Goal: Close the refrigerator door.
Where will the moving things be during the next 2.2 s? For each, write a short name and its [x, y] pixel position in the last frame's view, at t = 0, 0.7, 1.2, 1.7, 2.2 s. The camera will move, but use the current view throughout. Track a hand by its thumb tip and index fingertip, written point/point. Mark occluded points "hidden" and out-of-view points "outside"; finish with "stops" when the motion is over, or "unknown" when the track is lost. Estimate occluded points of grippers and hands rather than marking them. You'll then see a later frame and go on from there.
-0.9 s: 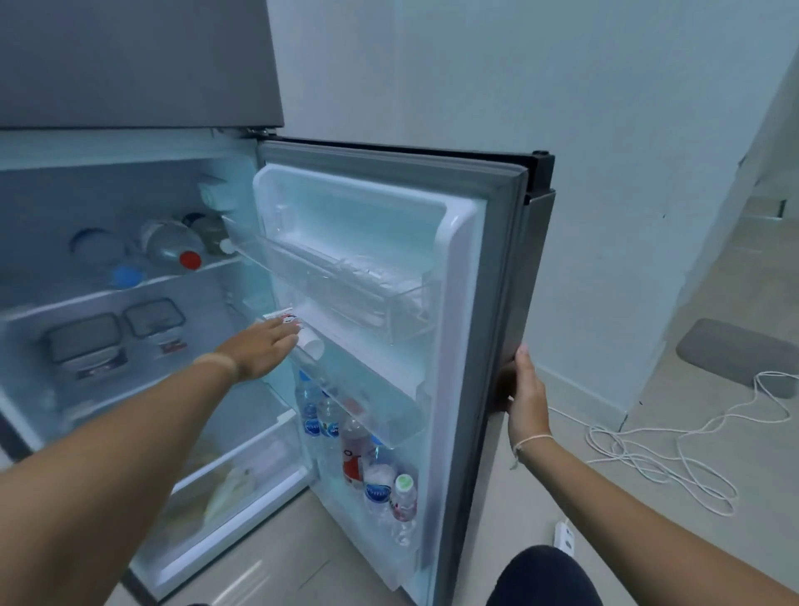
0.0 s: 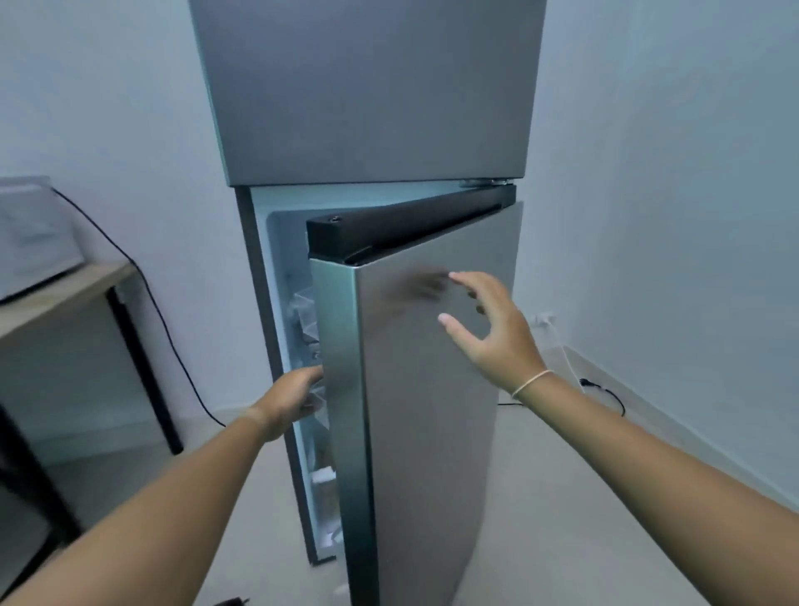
grey lower refrigerator door: [431, 406] [389, 338] [386, 324] [386, 333] [386, 333]
left hand: [329, 376]/[345, 390] [250, 233]/[250, 207] [302, 265]/[300, 197] stops
right hand: [442, 315]/[445, 280] [347, 254]/[356, 206] [348, 258]/[349, 193] [376, 260]/[371, 197] [370, 259]/[371, 199]

